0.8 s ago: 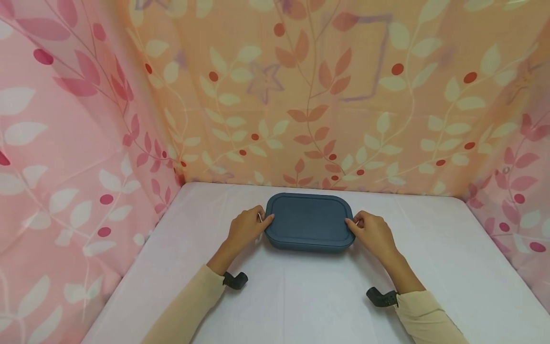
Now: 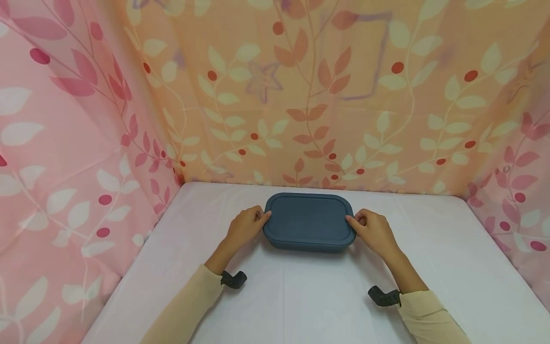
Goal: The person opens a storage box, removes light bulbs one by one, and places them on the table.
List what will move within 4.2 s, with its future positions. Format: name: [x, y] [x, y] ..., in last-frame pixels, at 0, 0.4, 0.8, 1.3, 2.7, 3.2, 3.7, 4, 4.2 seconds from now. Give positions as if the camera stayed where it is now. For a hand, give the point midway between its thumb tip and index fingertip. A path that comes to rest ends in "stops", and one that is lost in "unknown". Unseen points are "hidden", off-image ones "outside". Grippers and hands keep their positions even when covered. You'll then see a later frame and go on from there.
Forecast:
blue-gray box lid: [308, 218] [307, 218] [307, 226] [307, 244] [305, 293] stops
left hand: [266, 218] [264, 218] [260, 224] [256, 244] [248, 290] [250, 287] [253, 285] stops
right hand: [351, 222] [349, 224] [351, 232] [354, 249] [354, 299] stops

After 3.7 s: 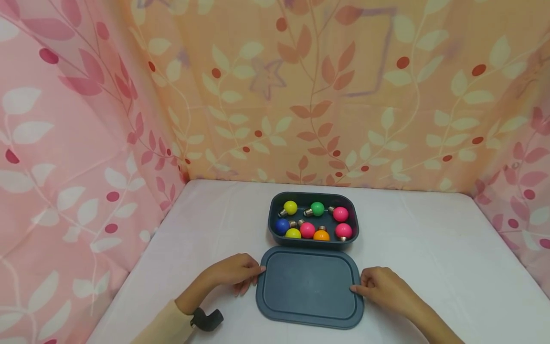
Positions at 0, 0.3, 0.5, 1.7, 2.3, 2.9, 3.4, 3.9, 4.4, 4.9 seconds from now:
left hand: [257, 281] [258, 281] [258, 280] [262, 209] [269, 206] stops
right hand: [358, 294] [359, 294] [359, 295] [360, 249] [343, 223] [336, 218] [331, 219] [331, 220] [325, 227] [320, 235]

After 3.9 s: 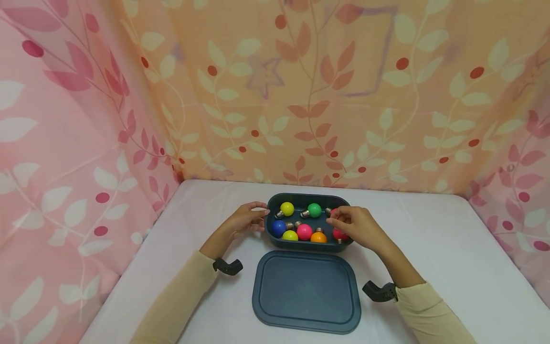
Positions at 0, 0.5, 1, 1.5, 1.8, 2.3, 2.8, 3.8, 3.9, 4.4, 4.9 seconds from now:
orange light bulb: [318, 237] [318, 237] [318, 237] [312, 237] [311, 236] [311, 236] [311, 235] [318, 218] [321, 215] [332, 208] [348, 202]
right hand: [328, 221] [322, 229] [318, 237] [313, 238] [311, 239] [311, 239] [312, 238] [320, 220] [323, 217] [333, 207] [350, 199]

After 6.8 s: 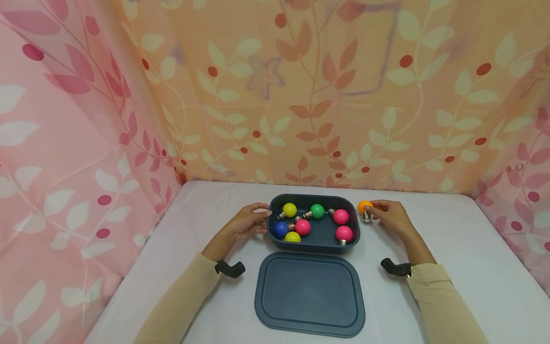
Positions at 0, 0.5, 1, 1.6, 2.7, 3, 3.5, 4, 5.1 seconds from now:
right hand: [368, 206] [368, 207] [368, 207] [368, 206] [358, 194] [338, 200] [311, 211] [300, 220] [303, 223]

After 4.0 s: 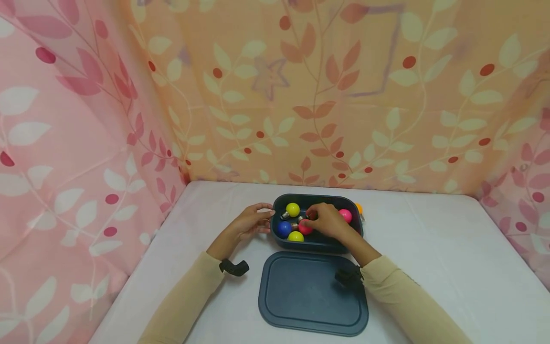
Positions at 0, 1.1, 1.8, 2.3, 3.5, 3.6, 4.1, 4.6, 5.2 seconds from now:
pink light bulb: [305, 226] [309, 225] [329, 220] [344, 212] [372, 205] [372, 205] [375, 211] [375, 214] [370, 215]
right hand: [303, 219] [306, 222] [328, 216] [344, 208] [372, 201] [373, 201] [377, 207] [377, 210] [375, 211]

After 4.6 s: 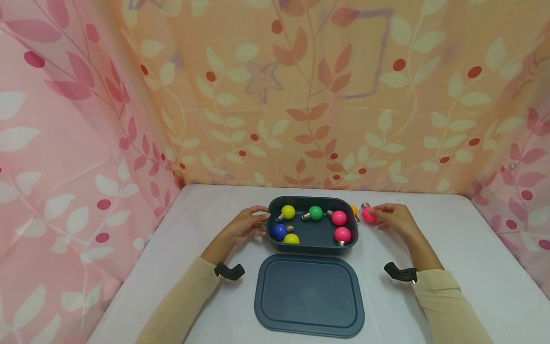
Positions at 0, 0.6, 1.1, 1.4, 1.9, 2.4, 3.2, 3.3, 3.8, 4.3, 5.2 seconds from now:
right hand: [371, 210] [369, 212] [375, 205] [374, 201] [357, 202] [330, 216] [297, 233] [295, 234] [289, 238] stops

